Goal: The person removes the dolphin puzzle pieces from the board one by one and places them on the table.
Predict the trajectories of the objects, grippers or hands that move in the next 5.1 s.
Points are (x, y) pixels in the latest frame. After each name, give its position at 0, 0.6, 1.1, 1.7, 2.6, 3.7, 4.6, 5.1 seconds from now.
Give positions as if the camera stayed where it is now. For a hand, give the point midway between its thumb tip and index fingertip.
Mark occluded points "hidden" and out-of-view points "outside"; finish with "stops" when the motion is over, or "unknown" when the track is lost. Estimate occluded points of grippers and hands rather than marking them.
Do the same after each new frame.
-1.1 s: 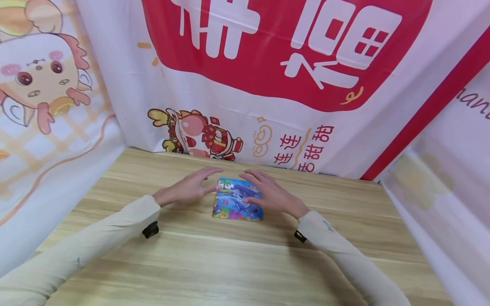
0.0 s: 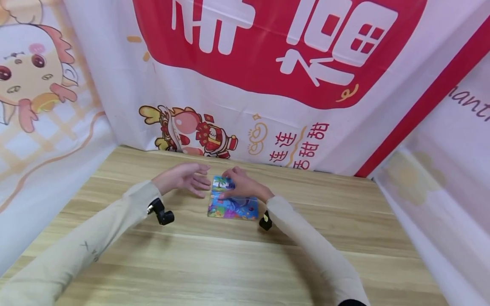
palm tree corner puzzle piece: (220, 182) (222, 179) (222, 179) (222, 181) (221, 180) (264, 182) (265, 186) (265, 186)
left hand: (205, 171) (213, 177) (210, 181) stops
right hand: (217, 187) (218, 185) (218, 185) (218, 184) (220, 176) (261, 179) (263, 184) (263, 182)

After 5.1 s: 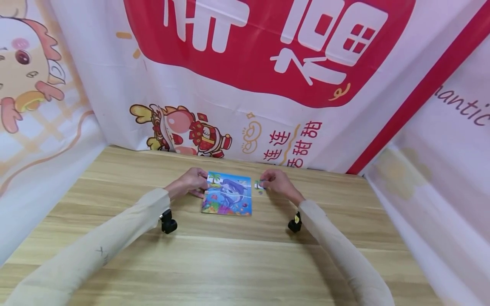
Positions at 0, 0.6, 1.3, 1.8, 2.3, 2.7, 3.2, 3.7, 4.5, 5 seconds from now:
blue-purple edge puzzle piece: (229, 180) (229, 180) (229, 180) (229, 180) (229, 179) (229, 180) (229, 180) (230, 179) (232, 178) (249, 178)
right hand: (257, 181) (250, 173) (228, 176) (222, 181) (223, 182) (223, 181) (224, 180) (226, 177) (230, 176) (246, 174)

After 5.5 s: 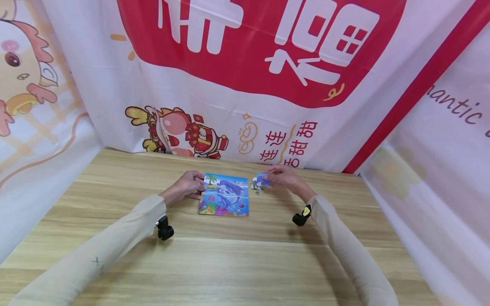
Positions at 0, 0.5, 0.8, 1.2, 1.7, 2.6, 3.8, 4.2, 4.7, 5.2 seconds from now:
blue-purple edge puzzle piece: (262, 180) (275, 184) stops
right hand: (261, 176) (273, 180) (274, 182) (272, 183) (271, 184) (269, 178) (235, 183) stops

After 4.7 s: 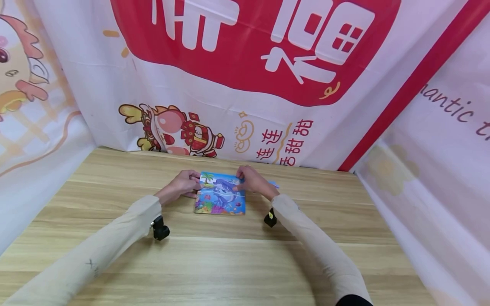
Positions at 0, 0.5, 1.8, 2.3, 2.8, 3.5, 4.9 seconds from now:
light blue corner puzzle piece: (237, 181) (236, 179) (261, 175) (280, 178) (288, 186) (285, 186) hidden
right hand: (231, 183) (232, 181) (260, 172) (280, 175) (287, 182) (284, 183) (269, 180)

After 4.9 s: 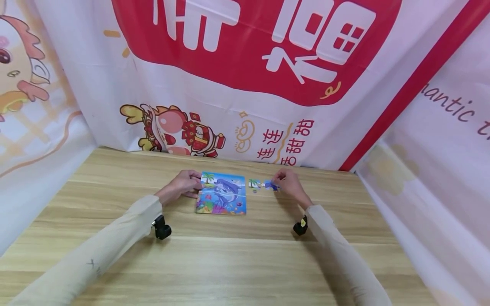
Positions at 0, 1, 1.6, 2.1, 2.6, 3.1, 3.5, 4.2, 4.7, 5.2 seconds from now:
blue and yellow edge puzzle piece: (207, 191) (207, 191) (207, 191) (207, 191) (207, 191) (207, 191) (207, 191) (207, 191) (209, 191) (215, 183)
right hand: (270, 180) (214, 187) (209, 191) (209, 190) (211, 187) (211, 188) (212, 189) (208, 194) (207, 194) (211, 183)

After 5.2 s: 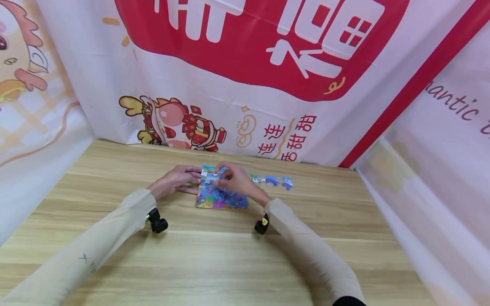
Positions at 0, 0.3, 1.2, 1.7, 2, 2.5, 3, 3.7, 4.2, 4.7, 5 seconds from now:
blue and yellow edge puzzle piece: (216, 178) (228, 176) (256, 186) (257, 194) (257, 195) (257, 194) (256, 195) (256, 195) hidden hidden hidden
right hand: (212, 178) (224, 175) (257, 182) (259, 191) (258, 193) (258, 194) (260, 188) (238, 181) (219, 185) stops

